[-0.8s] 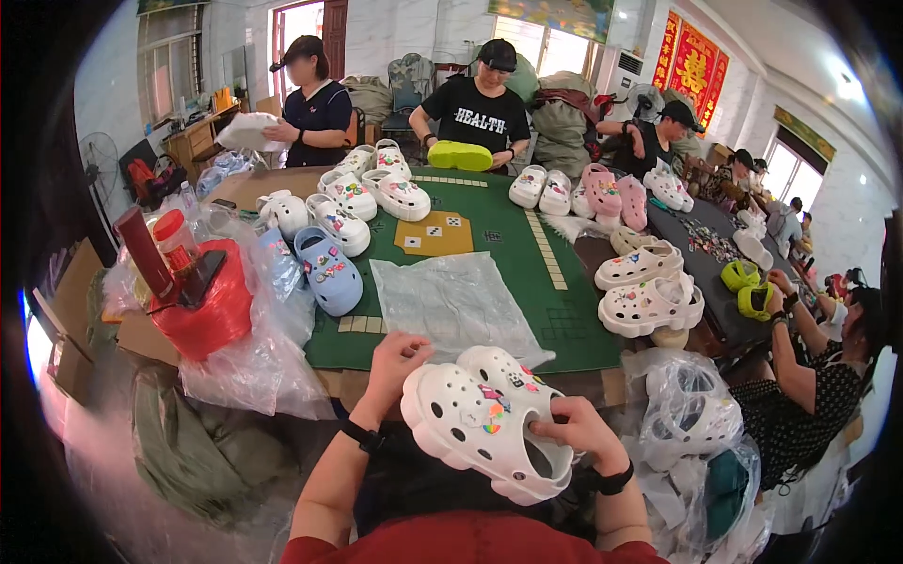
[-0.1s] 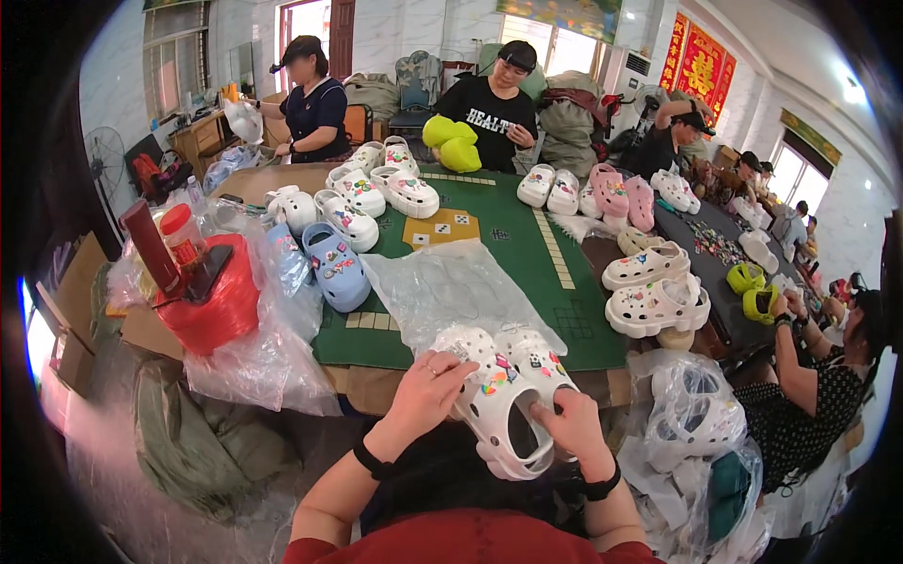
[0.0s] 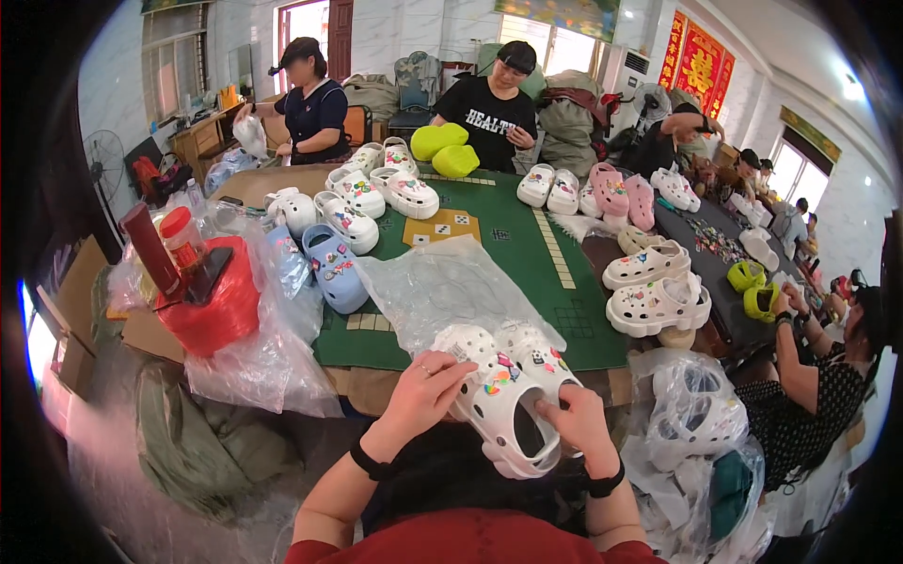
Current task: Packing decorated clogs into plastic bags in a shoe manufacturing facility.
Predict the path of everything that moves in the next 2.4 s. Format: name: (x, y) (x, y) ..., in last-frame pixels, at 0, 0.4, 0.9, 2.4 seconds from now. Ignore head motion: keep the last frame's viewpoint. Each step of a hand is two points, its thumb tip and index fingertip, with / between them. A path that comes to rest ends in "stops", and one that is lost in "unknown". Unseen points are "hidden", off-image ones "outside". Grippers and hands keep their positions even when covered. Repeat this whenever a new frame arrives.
white clog with colorful charms: (498, 399) (487, 373) (437, 371) (437, 346)
white clog with colorful charms: (545, 372) (540, 356) (496, 354) (501, 390)
clear plastic bag: (451, 292) (437, 290) (422, 286) (463, 296)
left hand: (459, 380)/(472, 366) (471, 403)/(479, 388) (416, 388)/(416, 372) (481, 465)/(487, 441)
right hand: (537, 405)/(557, 407) (526, 390)/(546, 395) (488, 378)/(501, 369) (537, 387)/(543, 376)

